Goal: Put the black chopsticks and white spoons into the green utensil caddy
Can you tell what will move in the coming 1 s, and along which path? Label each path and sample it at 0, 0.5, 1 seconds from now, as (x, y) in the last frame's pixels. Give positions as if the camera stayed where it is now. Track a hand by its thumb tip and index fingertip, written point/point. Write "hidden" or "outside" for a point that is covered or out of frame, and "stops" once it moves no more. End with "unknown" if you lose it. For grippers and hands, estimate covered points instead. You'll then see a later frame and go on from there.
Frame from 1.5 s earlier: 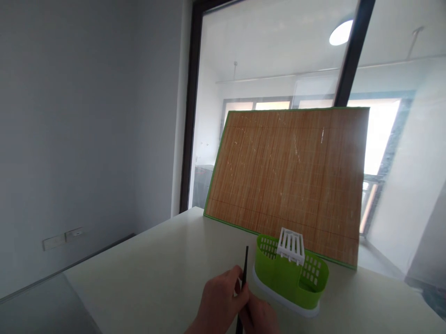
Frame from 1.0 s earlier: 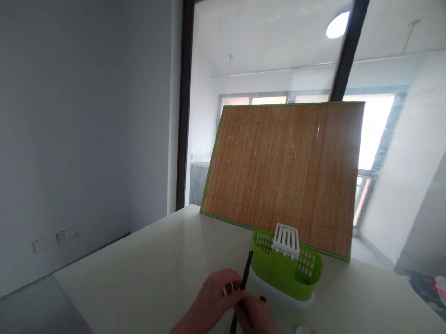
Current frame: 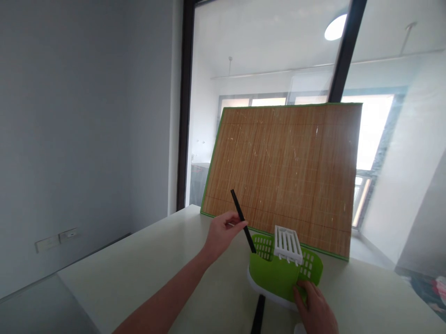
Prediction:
black chopsticks: (243, 221) (268, 235) (272, 243)
left hand: (247, 222)/(245, 222) (272, 231)/(269, 231) (272, 239)/(269, 236)

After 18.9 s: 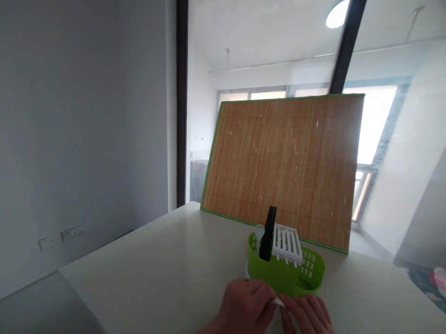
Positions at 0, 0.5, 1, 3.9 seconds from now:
white spoon: (276, 310) (257, 226) (259, 236) hidden
left hand: (275, 304)/(274, 305) (252, 212)/(250, 212) (258, 226)/(256, 227) (241, 258)/(242, 257)

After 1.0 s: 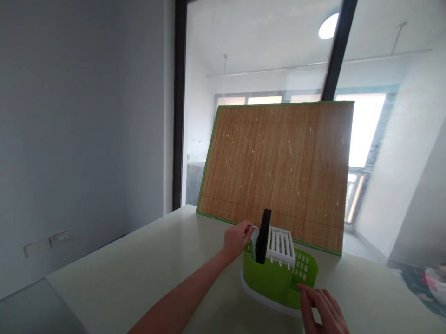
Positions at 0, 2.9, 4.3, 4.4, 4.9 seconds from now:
white spoon: hidden (247, 281) (244, 239) stops
left hand: (253, 228)/(251, 229) (235, 261)/(236, 261) (236, 257)/(236, 256) (238, 269)/(238, 270) (240, 282)/(244, 280)

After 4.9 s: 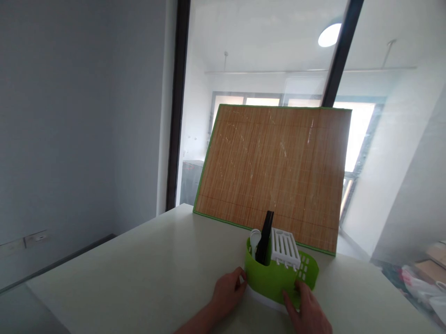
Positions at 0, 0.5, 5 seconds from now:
green utensil caddy: (279, 273) (295, 273) (358, 282)
left hand: (242, 284)/(245, 281) (243, 284)/(245, 281) (328, 273)/(322, 262)
right hand: (288, 292)/(294, 287) (310, 290)/(316, 296) (264, 332)/(267, 329)

